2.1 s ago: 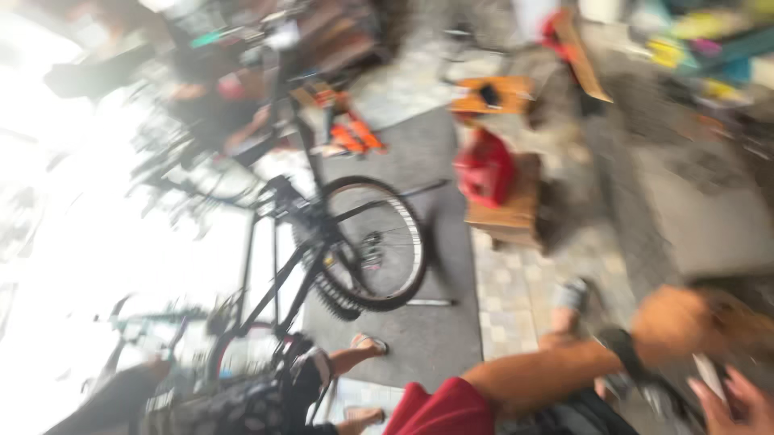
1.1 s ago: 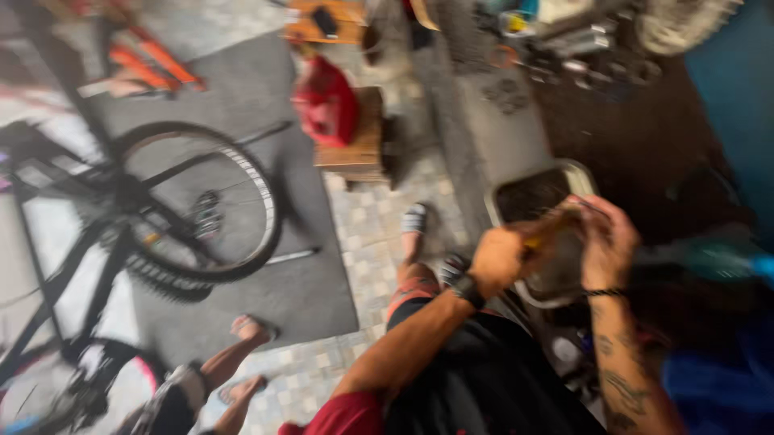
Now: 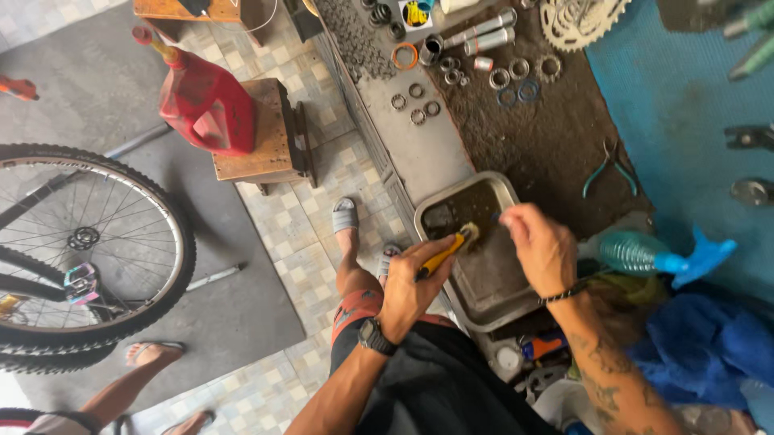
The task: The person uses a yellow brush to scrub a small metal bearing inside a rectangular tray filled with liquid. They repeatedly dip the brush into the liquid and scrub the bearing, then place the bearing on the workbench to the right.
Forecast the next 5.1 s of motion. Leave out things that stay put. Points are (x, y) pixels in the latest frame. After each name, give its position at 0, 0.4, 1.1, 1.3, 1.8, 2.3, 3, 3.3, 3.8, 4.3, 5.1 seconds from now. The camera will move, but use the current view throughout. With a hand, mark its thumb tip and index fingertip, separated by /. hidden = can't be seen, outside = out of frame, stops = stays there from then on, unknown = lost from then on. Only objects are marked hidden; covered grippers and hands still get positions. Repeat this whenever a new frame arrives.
yellow brush: (445, 253) (447, 258) (455, 243) (477, 259) (463, 281) (445, 270) (442, 257) (444, 265) (445, 258) (445, 258) (449, 253)
thin blue seal ring: (504, 220) (500, 123) (498, 127) (498, 127) (498, 127) (498, 127) (498, 127) (498, 127) (498, 127) (491, 139) (503, 111)
thin blue seal ring: (508, 97) (508, 97) (501, 196) (502, 221) (499, 232) (492, 239) (504, 250) (512, 191) (505, 127) (499, 130) (503, 109)
left hand: (452, 257)/(452, 236) (452, 262)/(452, 237) (466, 247)/(463, 223) (483, 264)/(487, 236) (473, 276)/(471, 254) (457, 277)/(456, 251) (451, 271)/(459, 249) (451, 274)/(453, 250) (452, 264)/(453, 242) stops
right hand: (512, 216)/(511, 210) (502, 120)/(505, 114) (510, 195)/(506, 184) (496, 243)/(499, 216) (506, 240)/(511, 226) (485, 248)/(491, 237) (505, 262)/(513, 247) (512, 197)/(517, 188) (493, 133)/(499, 124) (493, 138)/(501, 117) (432, 119)/(432, 101)

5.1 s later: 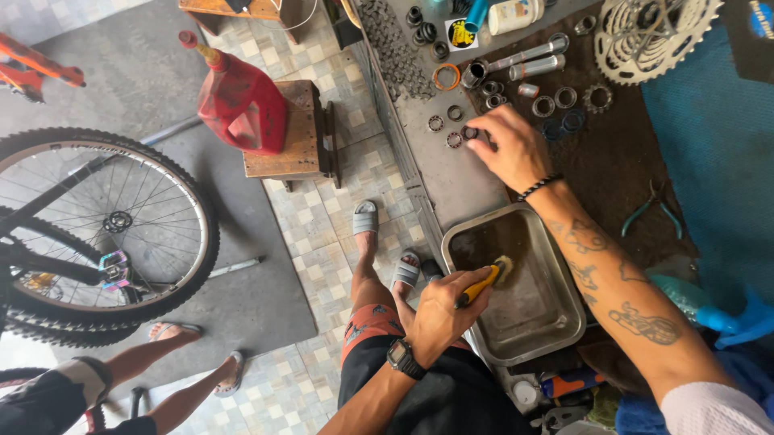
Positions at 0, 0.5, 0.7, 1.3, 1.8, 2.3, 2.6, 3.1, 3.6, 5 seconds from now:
yellow brush: (481, 283) (481, 286) (477, 288) (498, 310) (510, 308) (495, 300) (499, 306) (499, 300) (504, 306) (494, 295)
small metal ball bearing: (453, 140) (475, 181) (510, 266) (498, 280) (517, 282) (499, 276) (512, 290) (506, 278) (522, 284) (511, 281)
left hand: (487, 292)/(488, 270) (484, 299)/(490, 271) (490, 286)/(489, 266) (514, 318)/(517, 302) (533, 312)/(532, 294) (518, 313)/(523, 297) (518, 310)/(520, 294) (522, 310)/(521, 293) (524, 309)/(525, 291) (510, 292)/(512, 277)
right hand: (475, 142)/(477, 125) (475, 196)/(479, 182) (515, 272)/(520, 259) (506, 299)/(519, 280) (516, 293)/(529, 278) (508, 296)/(519, 278) (505, 296)/(518, 279) (508, 299)/(523, 279) (513, 295)/(528, 276) (518, 301)/(526, 281)

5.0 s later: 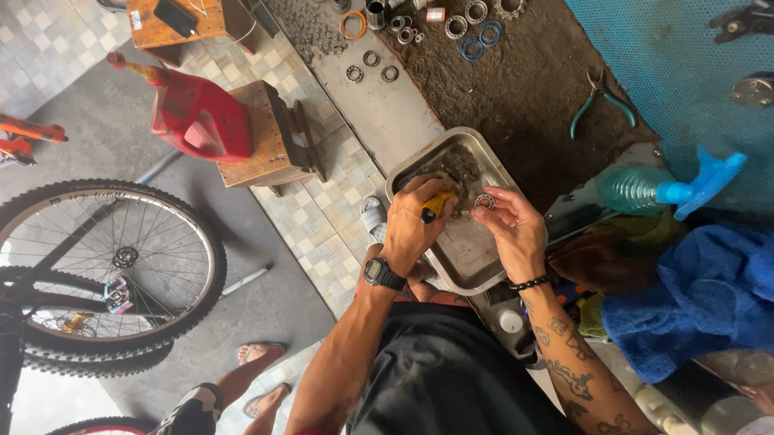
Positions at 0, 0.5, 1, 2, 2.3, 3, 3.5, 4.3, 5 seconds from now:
yellow brush: (438, 204) (435, 207) (441, 220) (443, 215) (431, 200) (440, 212) (448, 219) (445, 207) (439, 206)
small metal ball bearing: (485, 202) (484, 201) (495, 212) (497, 213) (480, 201) (488, 198) (493, 208) (496, 201) (478, 200)
left hand: (453, 196)/(450, 181) (470, 213)/(469, 198) (465, 213)/(464, 197) (464, 209)/(464, 194) (457, 200)/(456, 185) (469, 213)/(468, 192) (468, 213)/(469, 196) (465, 203)/(460, 187) (468, 213)/(470, 197)

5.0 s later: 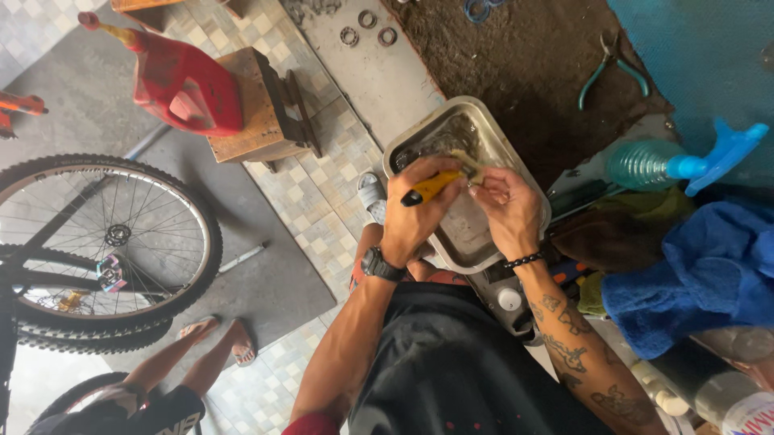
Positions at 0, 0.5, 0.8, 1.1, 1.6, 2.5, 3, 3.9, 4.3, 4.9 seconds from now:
yellow brush: (435, 185) (438, 192) (436, 189) (435, 186) (440, 187) (435, 186) (443, 199) (431, 181) (429, 176) (445, 176)
small metal ball bearing: (475, 178) (494, 188) (484, 185) (487, 182) (491, 176) (488, 177) (495, 190) (485, 174) stops
left hand: (465, 191)/(467, 175) (462, 191)/(463, 172) (463, 190)/(461, 172) (464, 186)/(459, 168) (469, 180)/(461, 164) (460, 178)/(454, 161) (469, 193)/(467, 179) (460, 182)/(455, 163) (462, 182)/(460, 165) (458, 175)/(454, 159)

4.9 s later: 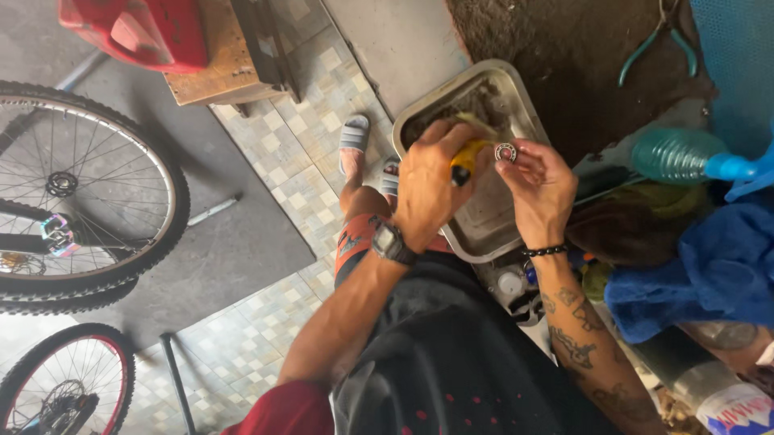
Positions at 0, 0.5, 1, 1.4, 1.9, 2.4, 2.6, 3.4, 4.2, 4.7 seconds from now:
yellow brush: (469, 157) (476, 181) (469, 166) (473, 170) (473, 158) (448, 157) (455, 173) (458, 172) (454, 168) (449, 163)
small metal ball bearing: (505, 152) (513, 163) (503, 156) (509, 152) (522, 140) (517, 145) (514, 148) (510, 155) (497, 154) (492, 154)
left hand: (484, 157)/(482, 139) (495, 168)/(495, 147) (494, 164)/(490, 145) (490, 160)/(487, 141) (489, 155)/(483, 138) (480, 148)/(481, 131) (467, 157)/(468, 136) (478, 163)/(477, 143) (492, 174)/(494, 154) (480, 165)/(482, 146)
right hand: (498, 167)/(515, 143) (500, 169)/(512, 148) (498, 169)/(513, 149) (503, 164)/(518, 143) (517, 153)/(527, 132) (517, 150)/(518, 128) (520, 157)/(519, 129) (500, 164)/(516, 134) (487, 168)/(502, 138) (489, 168)/(502, 142)

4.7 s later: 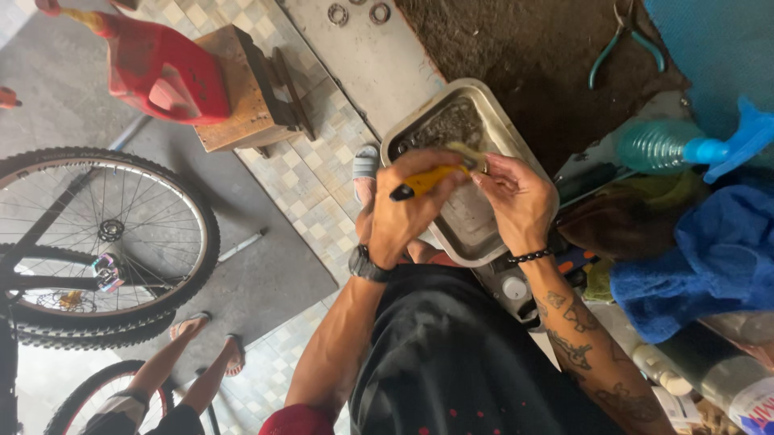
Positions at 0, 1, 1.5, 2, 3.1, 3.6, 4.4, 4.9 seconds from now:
small metal ball bearing: (480, 167) (485, 165) (503, 175) (495, 165) (489, 173) (497, 174) (491, 168) (501, 167)
right hand: (478, 180)/(488, 155) (483, 184)/(493, 158) (487, 183)/(497, 157) (487, 181)/(498, 153) (483, 184)/(494, 158) (487, 182)/(497, 156) (487, 183)/(501, 159) (495, 179)/(502, 151)

